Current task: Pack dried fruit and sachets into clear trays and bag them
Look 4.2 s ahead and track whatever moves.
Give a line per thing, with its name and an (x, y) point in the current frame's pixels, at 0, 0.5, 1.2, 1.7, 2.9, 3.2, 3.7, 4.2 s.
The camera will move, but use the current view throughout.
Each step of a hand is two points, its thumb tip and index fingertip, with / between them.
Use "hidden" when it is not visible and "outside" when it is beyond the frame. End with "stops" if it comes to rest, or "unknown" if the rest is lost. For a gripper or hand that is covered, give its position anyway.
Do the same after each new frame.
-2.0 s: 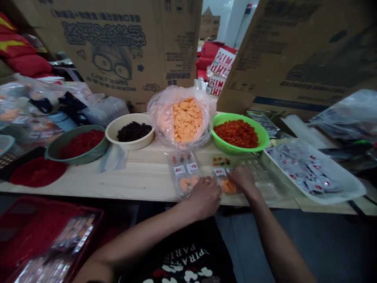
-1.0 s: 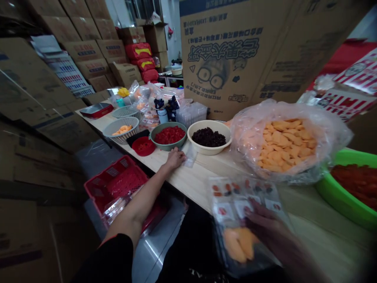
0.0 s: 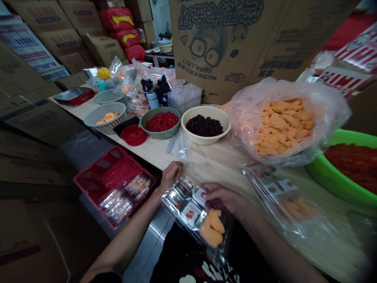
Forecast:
clear tray filled with dried fruit and sachets: (197, 215) (203, 188) (197, 188) (196, 184) (196, 182) (195, 186) (203, 184) (209, 183)
clear plastic packaging bag: (190, 171) (189, 167) (191, 166) (193, 171) (195, 174) (194, 178) (202, 175) (209, 176)
left hand: (181, 170)/(182, 172) (174, 170)/(188, 165) (176, 168)/(181, 164) (202, 188)/(195, 165) (203, 199)/(195, 177) (205, 207)/(192, 192) (211, 214)/(200, 197) (215, 214)/(201, 185)
right hand: (203, 199)/(202, 195) (209, 181)/(208, 178) (202, 179)/(204, 179) (199, 174)/(199, 168) (188, 161)/(189, 158) (191, 177)/(188, 171) (190, 175)/(186, 173) (205, 190)/(200, 186)

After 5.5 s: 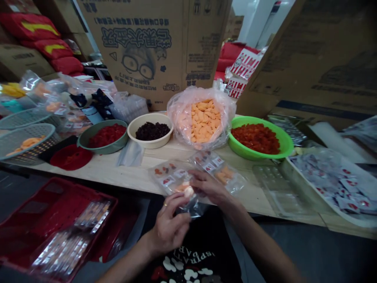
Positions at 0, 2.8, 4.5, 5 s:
left hand: (184, 220)/(192, 221) (60, 176)/(62, 173) (133, 147)/(129, 149) unknown
right hand: (189, 181)/(185, 176) (149, 183)/(140, 178) unknown

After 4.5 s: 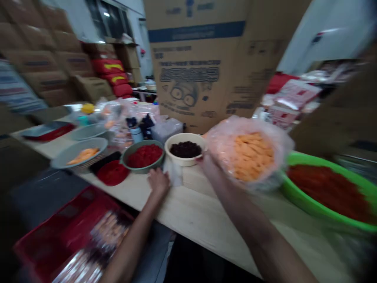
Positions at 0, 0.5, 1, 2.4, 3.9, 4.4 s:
clear compartment tray: hidden outside outside (331, 260) (309, 254) (309, 254)
stack of clear trays: hidden hidden hidden outside (220, 225) (211, 211)

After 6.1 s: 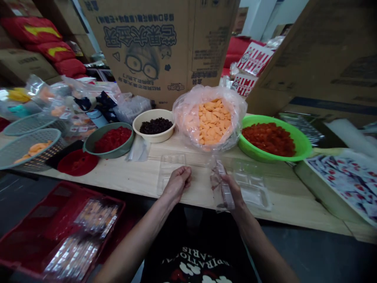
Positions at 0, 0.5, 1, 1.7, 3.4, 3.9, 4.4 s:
stack of clear trays: hidden (210, 186) (224, 186) (283, 186) (224, 178) hidden hidden
clear compartment tray: hidden hidden (204, 185) (230, 182) stops
clear compartment tray: hidden hidden hidden hidden hidden (149, 158) (163, 173)
left hand: (197, 168)/(192, 174) (209, 172)/(204, 174) (200, 173)/(193, 179) (206, 201)/(209, 186) (223, 174)/(217, 173) (144, 159)/(144, 162) (170, 183)/(164, 169)

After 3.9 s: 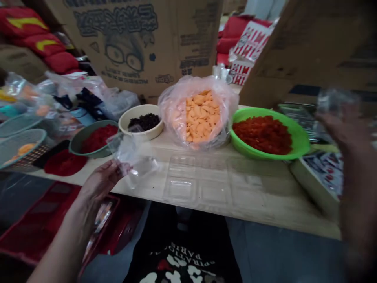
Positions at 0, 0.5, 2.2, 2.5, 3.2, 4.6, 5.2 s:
clear compartment tray: (133, 157) (150, 172) stops
small white and red sachet: hidden hidden hidden hidden (138, 157) (147, 166) (147, 166)
small white and red sachet: hidden hidden hidden hidden (149, 161) (159, 168) (159, 168)
left hand: (123, 160)/(123, 163) (153, 183)/(149, 168) (155, 188)/(161, 184) (175, 169)/(181, 166) (143, 161)/(142, 158) (181, 181)/(185, 175) (192, 175)/(195, 171)

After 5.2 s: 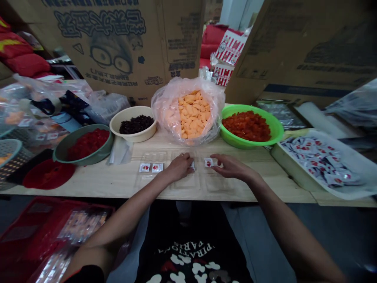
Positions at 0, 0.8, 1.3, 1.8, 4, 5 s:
left hand: (191, 169)/(194, 165) (187, 165)/(189, 163) (197, 168)/(199, 164) (207, 160)/(210, 157) (232, 175)/(232, 163) (221, 178)/(219, 163)
right hand: (214, 166)/(210, 158) (233, 165)/(231, 161) (226, 163)/(225, 168) unknown

